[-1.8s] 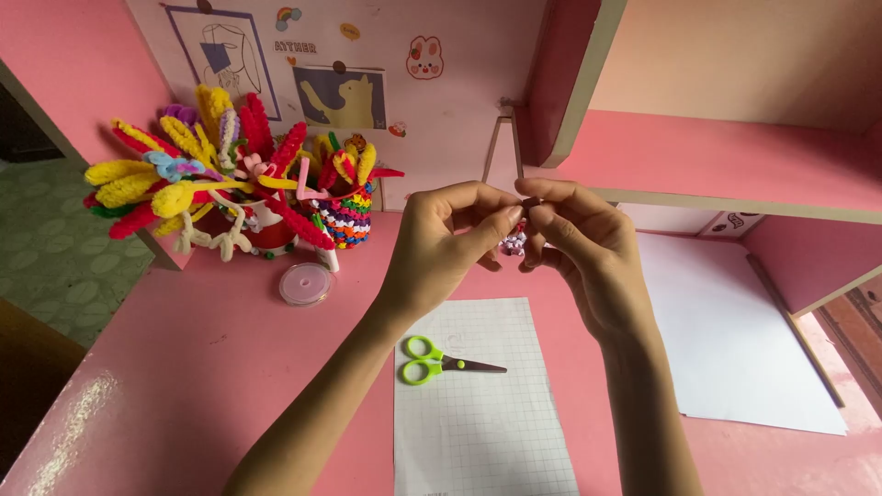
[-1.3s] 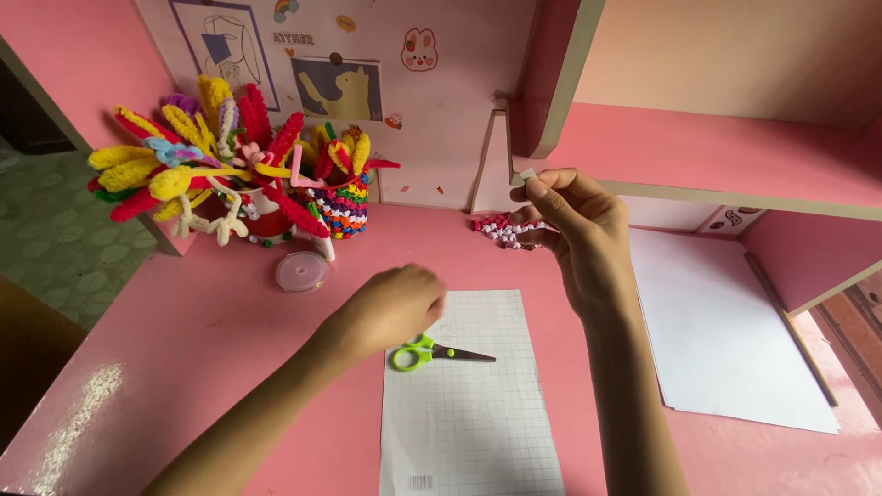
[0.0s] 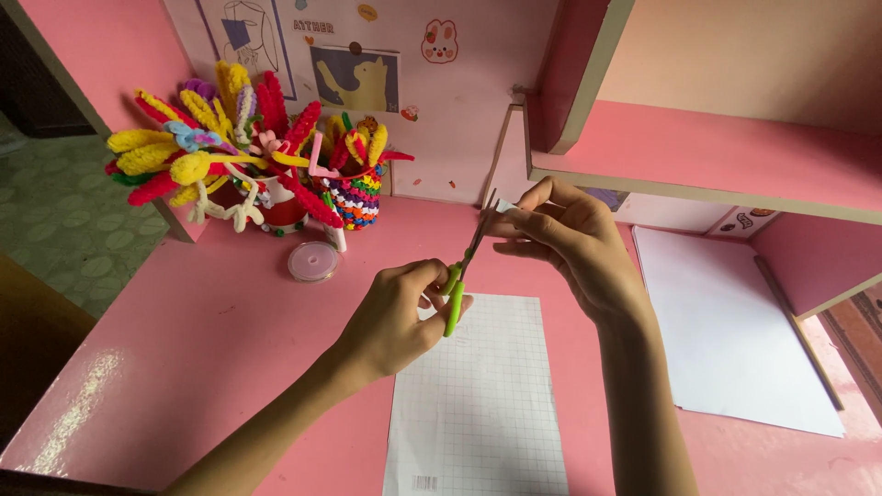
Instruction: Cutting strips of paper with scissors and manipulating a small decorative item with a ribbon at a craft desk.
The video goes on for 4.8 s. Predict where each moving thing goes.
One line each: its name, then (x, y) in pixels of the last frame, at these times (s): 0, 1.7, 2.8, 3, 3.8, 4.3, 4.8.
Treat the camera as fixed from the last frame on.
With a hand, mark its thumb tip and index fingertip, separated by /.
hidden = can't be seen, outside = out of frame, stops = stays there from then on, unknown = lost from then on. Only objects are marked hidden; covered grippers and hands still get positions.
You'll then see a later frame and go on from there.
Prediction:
green-handled scissors: (464, 265) (406, 284) stops
small brown folded paper star: (509, 209) hidden (517, 201) (522, 195) (522, 201) (520, 203) (515, 212)
left hand: (463, 309)/(455, 304) (559, 487)/(549, 495) (514, 193)/(515, 202) (512, 192)/(514, 194) (503, 192)/(515, 197) (502, 195)/(514, 198) (499, 209)/(511, 211)
right hand: (511, 213)/(515, 218) (485, 293)/(488, 287) (514, 220)/(524, 187) (513, 211)/(519, 182) (519, 213)/(529, 183) (516, 213)/(523, 182) (511, 221)/(512, 199)

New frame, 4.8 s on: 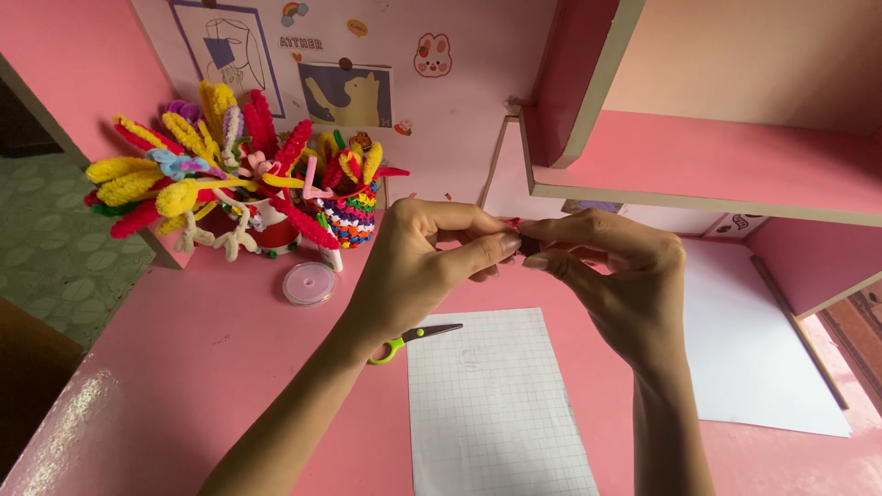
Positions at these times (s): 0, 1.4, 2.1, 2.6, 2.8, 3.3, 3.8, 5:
small brown folded paper star: (528, 244) (519, 258) (528, 254) (545, 234) (543, 239) stops
left hand: (512, 242)/(523, 243) (512, 259)/(516, 256) (528, 257)/(513, 253) (526, 234)/(525, 240) (520, 238)/(521, 239) (517, 239)/(519, 243) (519, 232)/(518, 234) (522, 241)/(523, 238)
right hand: (524, 252)/(524, 230) (510, 268)/(507, 241) (516, 260)/(528, 239) (532, 252)/(545, 218) (529, 257)/(540, 223) (528, 254)/(528, 211) (531, 249)/(528, 204) (532, 250)/(538, 228)

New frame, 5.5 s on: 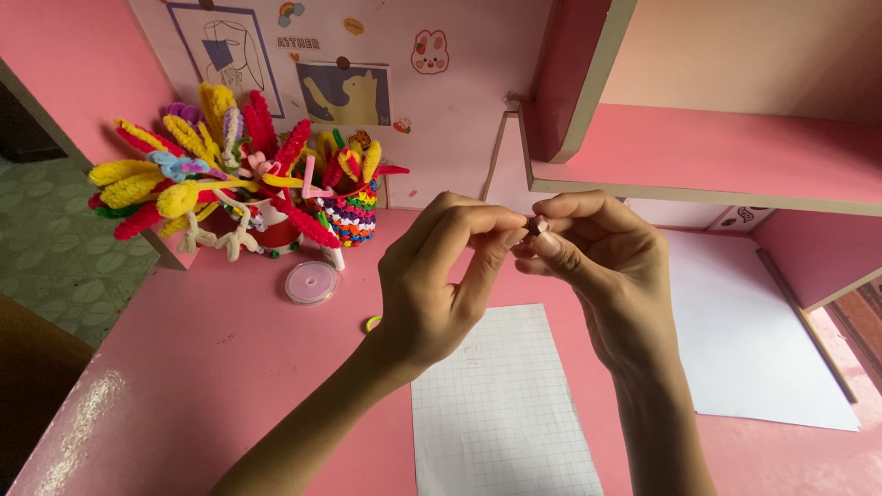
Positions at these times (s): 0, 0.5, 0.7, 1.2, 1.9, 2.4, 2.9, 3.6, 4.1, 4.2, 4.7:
green-handled scissors: (373, 324) (373, 324) (373, 324) (373, 324) (409, 332) (419, 335) (416, 337) (431, 331) (467, 313) (471, 324) (477, 335)
grid-printed paper sheet: (499, 406) (499, 406) (499, 406) (499, 406) (499, 406) (499, 406) (499, 406) (505, 403) (625, 395) (637, 398) (643, 403)
small brown folded paper star: (535, 226) (536, 236) (533, 236) (537, 227) (525, 253) (558, 259) stops
left hand: (510, 229)/(516, 224) (516, 235)/(518, 236) (516, 233)/(513, 236) (517, 231)/(519, 229) (515, 250)/(509, 260) (395, 335)/(389, 345) (389, 353)/(387, 346) (405, 346)/(402, 338) (456, 343)/(451, 321) (454, 353)/(448, 335) (453, 361)/(442, 357)
right hand: (538, 238)/(541, 214) (537, 244)/(531, 222) (539, 244)/(531, 214) (539, 238)/(534, 214) (527, 254)/(529, 243) (560, 263)/(556, 253) (543, 308)/(559, 286) (553, 328)/(557, 322) (653, 305)/(655, 305) (660, 308)/(663, 308) (645, 309)/(653, 320)

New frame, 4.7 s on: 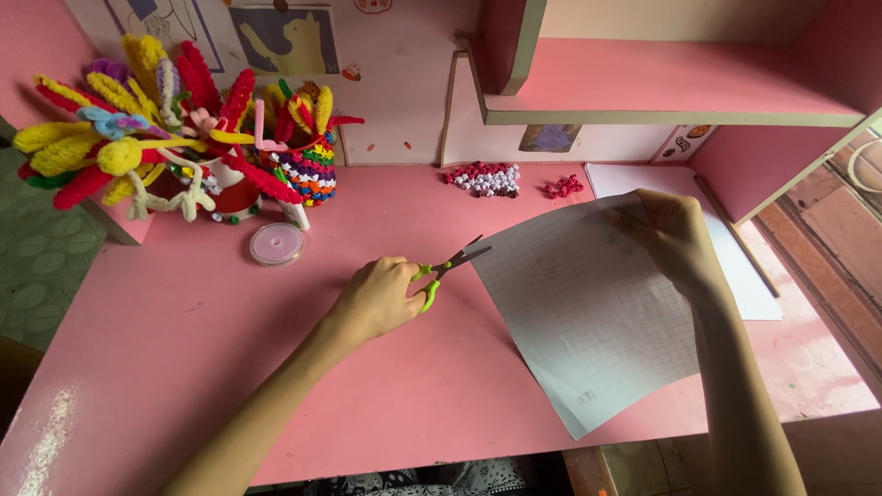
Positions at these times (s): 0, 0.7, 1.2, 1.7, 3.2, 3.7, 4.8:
green-handled scissors: (442, 269) (442, 271) (442, 270) (442, 271) (444, 278) (447, 280) (449, 286)
grid-printed paper sheet: (595, 306) (591, 308) (590, 307) (590, 306) (568, 311) (555, 321) (541, 338)
right hand: (592, 220)/(599, 228) (601, 219)/(594, 213) (600, 216)/(595, 213) (601, 213)/(593, 212) (575, 221)/(573, 228) (559, 230)/(554, 237) (537, 241)/(531, 248)

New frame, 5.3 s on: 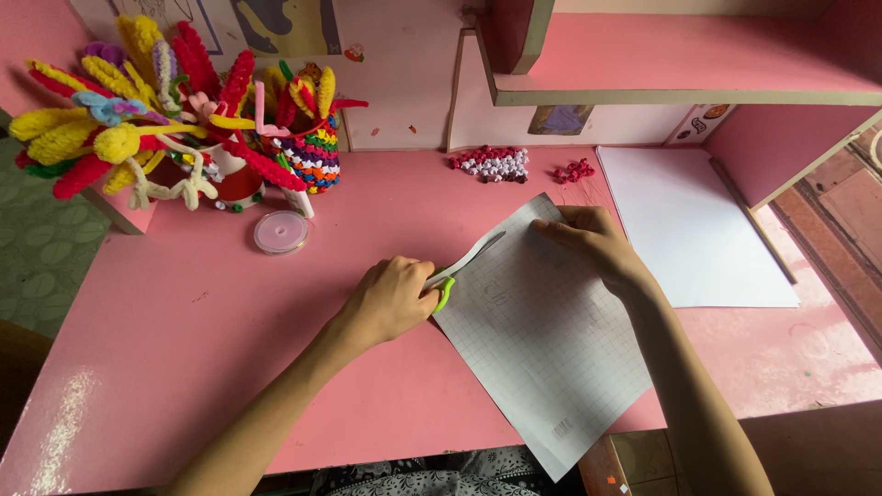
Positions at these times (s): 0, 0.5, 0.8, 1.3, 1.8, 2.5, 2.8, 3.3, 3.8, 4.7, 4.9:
green-handled scissors: (452, 274) (452, 271) (458, 269) (454, 274) (453, 274) (452, 274) (452, 271) (452, 271) (442, 268) (409, 225) (384, 216)
grid-printed paper sheet: (544, 329) (541, 331) (532, 339) (531, 344) (531, 345) (512, 360) (514, 358) (508, 360) (474, 302) (343, 395) (341, 381)
narrow brown and white paper strip: hidden hidden hidden hidden hidden hidden hidden hidden (456, 247) (496, 228) (403, 346)
left hand: (434, 290)/(413, 299) (427, 288)/(414, 295) (433, 296)/(422, 296) (434, 293)/(418, 300) (430, 289)/(412, 300) (435, 297)/(420, 295) (435, 291)/(419, 296) (434, 287)/(413, 299) (422, 283)/(407, 298) (400, 253)/(393, 246) (379, 240)/(354, 236)
right hand: (538, 228)/(533, 238) (538, 232)/(535, 239) (517, 236)/(510, 242) (517, 243)/(511, 247) (517, 242)/(519, 244) (493, 255)/(498, 257) (496, 251)/(501, 256) (487, 256)/(492, 259) (496, 221)/(498, 207) (484, 250)/(471, 254) (402, 367)/(401, 362)

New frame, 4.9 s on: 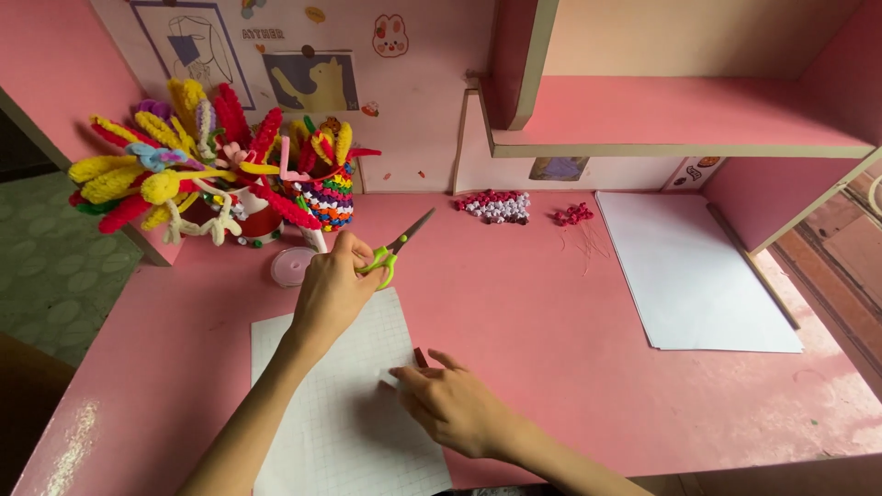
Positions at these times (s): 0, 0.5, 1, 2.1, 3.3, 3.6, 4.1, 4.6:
green-handled scissors: (394, 248) (438, 312) stops
grid-printed paper sheet: (347, 402) (460, 323) stops
narrow brown and white paper strip: (407, 369) (514, 283) (512, 265) (505, 161) (499, 127) (495, 132) (497, 140) (500, 146)
left hand: (389, 270)/(366, 265) (417, 327)/(408, 325) (514, 239)/(517, 250) (483, 136)/(485, 131) (488, 134)/(490, 127) (485, 134)/(493, 124) (486, 133)/(486, 147) (495, 139)/(488, 146)
right hand: (405, 388)/(405, 384) (506, 302)/(521, 307) (517, 234)/(514, 239) (495, 152)/(487, 160) (502, 133)/(484, 141) (498, 136)/(501, 138) (494, 149)/(497, 155) (507, 155)/(510, 166)

